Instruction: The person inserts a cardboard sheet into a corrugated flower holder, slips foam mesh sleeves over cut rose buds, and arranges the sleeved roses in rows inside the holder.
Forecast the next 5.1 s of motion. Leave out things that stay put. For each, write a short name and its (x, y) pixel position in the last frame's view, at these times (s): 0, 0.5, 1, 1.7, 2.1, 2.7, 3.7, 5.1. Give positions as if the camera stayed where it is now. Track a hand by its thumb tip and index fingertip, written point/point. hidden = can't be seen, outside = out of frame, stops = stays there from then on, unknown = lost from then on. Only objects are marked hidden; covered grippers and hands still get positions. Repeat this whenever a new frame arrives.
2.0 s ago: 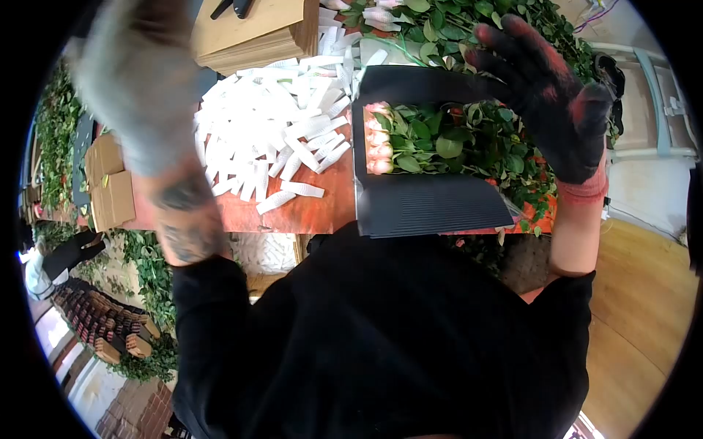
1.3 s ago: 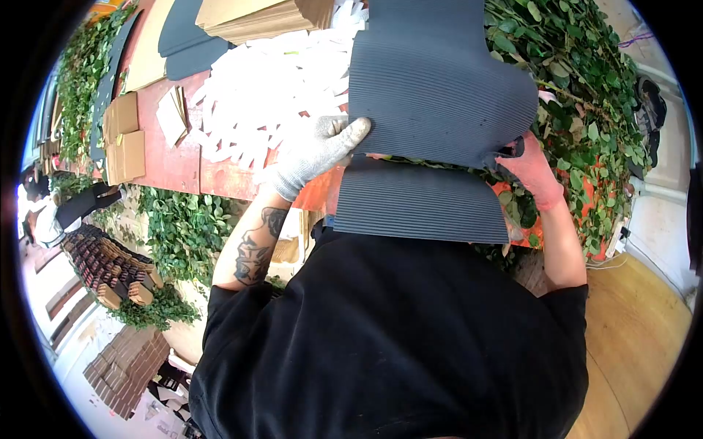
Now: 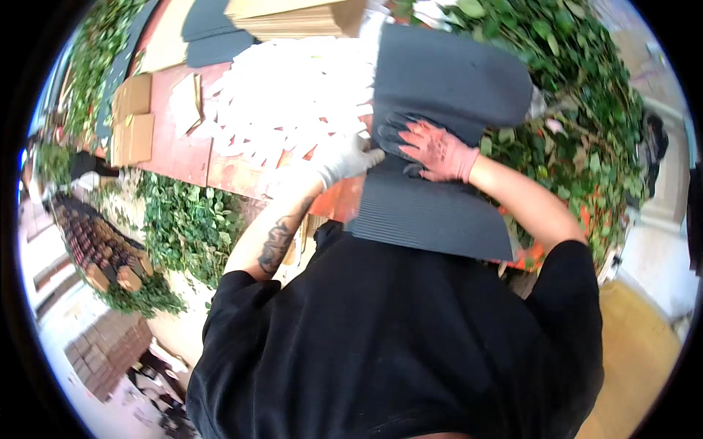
black corrugated sheet: (434, 110) (445, 104) (446, 109) (436, 113) (441, 110) (445, 107) (448, 116) (452, 110)
small brown cardboard sheet: (185, 104) (185, 104) (170, 106) (406, 129) (412, 125) (416, 138) stops
left hand: (383, 152)/(365, 156) (356, 91)/(349, 89) (189, 112)/(160, 122) (378, 151)/(395, 131) (382, 154)/(381, 125) (378, 155)/(376, 118) (396, 150)/(421, 132) (399, 163)/(420, 130)
right hand: (419, 173)/(402, 146) (422, 172)/(406, 146) (424, 177)/(412, 150) (418, 142)/(408, 110) (434, 133)/(428, 115) (429, 133)/(429, 133) (414, 81)/(366, 57) (420, 88)/(397, 59)

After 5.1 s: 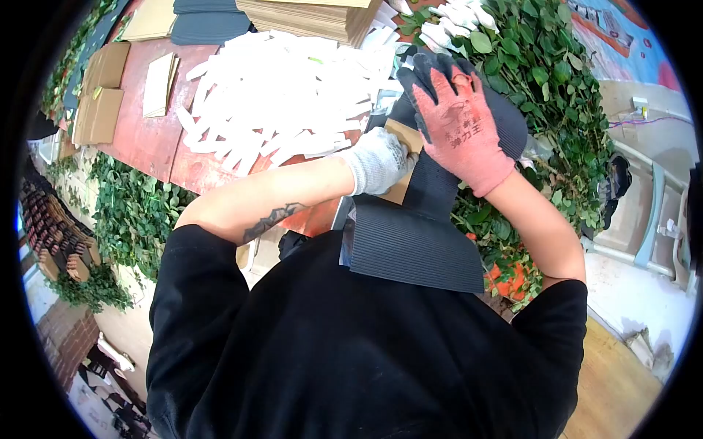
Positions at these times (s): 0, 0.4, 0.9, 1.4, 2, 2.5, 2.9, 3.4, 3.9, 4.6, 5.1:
bunch of pink roses: hidden hidden hidden hidden hidden hidden (536, 69) (546, 63) (552, 56) (633, 100) (643, 112)
left hand: (383, 187)/(408, 156) (377, 176)/(380, 166) (373, 168)/(347, 163) (373, 169)/(349, 170) (369, 166)/(348, 168) (383, 189)/(395, 172) (385, 186)/(395, 171) (473, 200)/(481, 176) (582, 180)/(574, 157) (623, 98)/(605, 57) (654, 137)/(649, 122)
right hand: (427, 122)/(412, 88) (406, 205)/(398, 173) (428, 175)/(428, 158) (418, 160)/(417, 164) (419, 164)/(418, 170) (420, 187)/(425, 177) (511, 71)/(527, 49) (539, 61)/(545, 55) (543, 60)/(553, 53) (637, 119)/(643, 116) (614, 112)/(641, 119)

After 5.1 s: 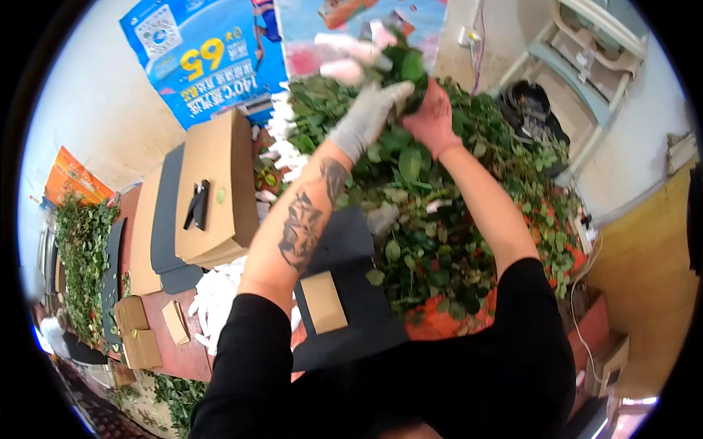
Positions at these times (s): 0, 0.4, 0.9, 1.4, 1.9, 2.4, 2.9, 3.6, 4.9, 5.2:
bunch of pink roses: (401, 77) (599, 67) (568, 108) (362, 289) (342, 300) (333, 295) (351, 291) (339, 296) (342, 294) (345, 291)
white foam mesh sleeve: hidden hidden hidden hidden (312, 310) (312, 323) (307, 326) hidden hidden hidden
left hand: (406, 85)/(404, 77) (384, 167)/(388, 146) (256, 250)/(272, 229) (252, 315)/(257, 299) (306, 328)/(306, 321) (308, 329)/(310, 314) (284, 330)/(284, 327) (315, 335)/(320, 328) (300, 321)/(309, 310) (308, 320)/(317, 307)
right hand: (395, 112)/(418, 76) (585, 70)/(597, 66) (506, 191)/(508, 135) (376, 303)/(361, 264) (339, 293)/(330, 274) (336, 311)/(325, 300) (350, 319)/(331, 307) (339, 303)/(334, 297) (341, 311)/(332, 307) (348, 323)/(339, 313)

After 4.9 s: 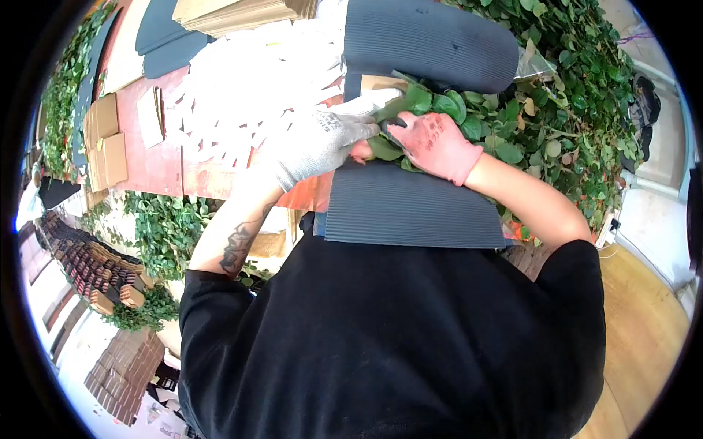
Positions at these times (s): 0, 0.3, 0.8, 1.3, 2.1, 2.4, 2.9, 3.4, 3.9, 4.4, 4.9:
bunch of pink roses: (428, 123) (432, 120) (423, 134) (419, 130) (426, 130) (423, 127) (422, 131) (424, 134) (424, 135) (422, 136) (420, 142)
white foam mesh sleeve: hidden hidden hidden (377, 115) (383, 110) (376, 107) (265, 89) hidden hidden hidden hidden
left hand: (348, 135)/(369, 124) (360, 138)/(380, 123) (369, 147)/(383, 129) (344, 106)/(340, 96) (371, 116)/(373, 100) (357, 108)/(359, 99) (277, 103)/(280, 92) (367, 142)/(382, 125) (369, 145)/(383, 124) (368, 145)/(377, 129) (364, 95)/(362, 86)
right hand: (408, 143)/(396, 131) (408, 161)/(400, 142) (409, 127)/(405, 97) (417, 125)/(406, 99) (414, 129)/(409, 108) (413, 128)/(411, 105) (417, 130)/(403, 109) (411, 112)/(401, 90) (422, 105)/(407, 82) (421, 109)/(404, 86) (419, 104)/(406, 87)

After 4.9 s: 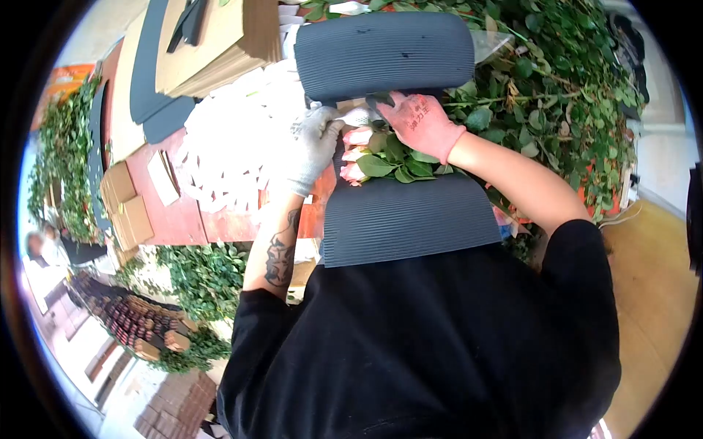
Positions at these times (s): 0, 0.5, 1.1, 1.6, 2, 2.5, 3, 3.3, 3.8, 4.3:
bunch of pink roses: (406, 151) (400, 148) (405, 130) (404, 130) (402, 130) (405, 127) (430, 128) (425, 136) (437, 133) (432, 139)
left hand: (339, 123)/(337, 115) (362, 139)/(371, 123) (354, 134)/(371, 127) (357, 151)/(368, 132) (363, 148)/(366, 124) (362, 152)/(370, 126) (373, 170)/(369, 123) (369, 181)/(369, 124) stops
right hand: (396, 116)/(380, 103) (396, 128)/(379, 112) (385, 163)/(390, 146) (387, 177)/(386, 158) (388, 175)/(387, 160) (390, 172)/(393, 156) (403, 169)/(401, 151) (486, 19)/(476, 12) (489, 12)/(497, 16) unknown

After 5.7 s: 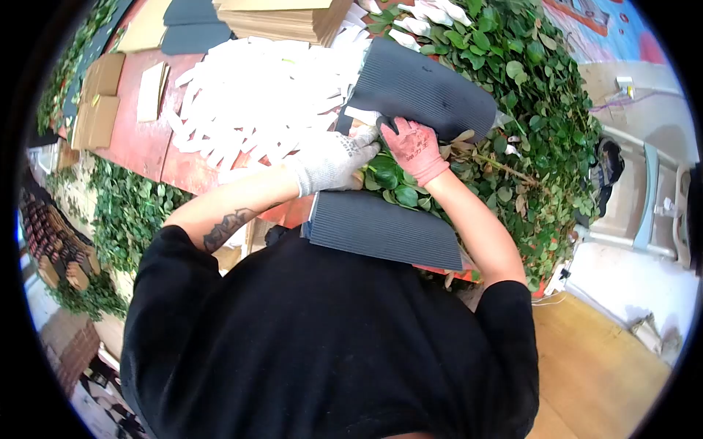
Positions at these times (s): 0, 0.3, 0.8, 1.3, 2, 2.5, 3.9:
white foam mesh sleeve: (362, 115) (366, 116) (368, 117) (277, 105) hidden hidden hidden
left hand: (355, 178)/(373, 148) (343, 113)/(344, 100) (356, 109)/(345, 120) (299, 105)/(296, 94) (362, 146)/(372, 123) (347, 121)/(359, 113) (363, 150)/(371, 139)
right hand: (393, 140)/(384, 125) (396, 138)/(391, 123) (397, 134)/(395, 127) (396, 135)/(390, 125) (386, 136)/(383, 128) (408, 147)/(412, 140) (380, 174)/(387, 160)

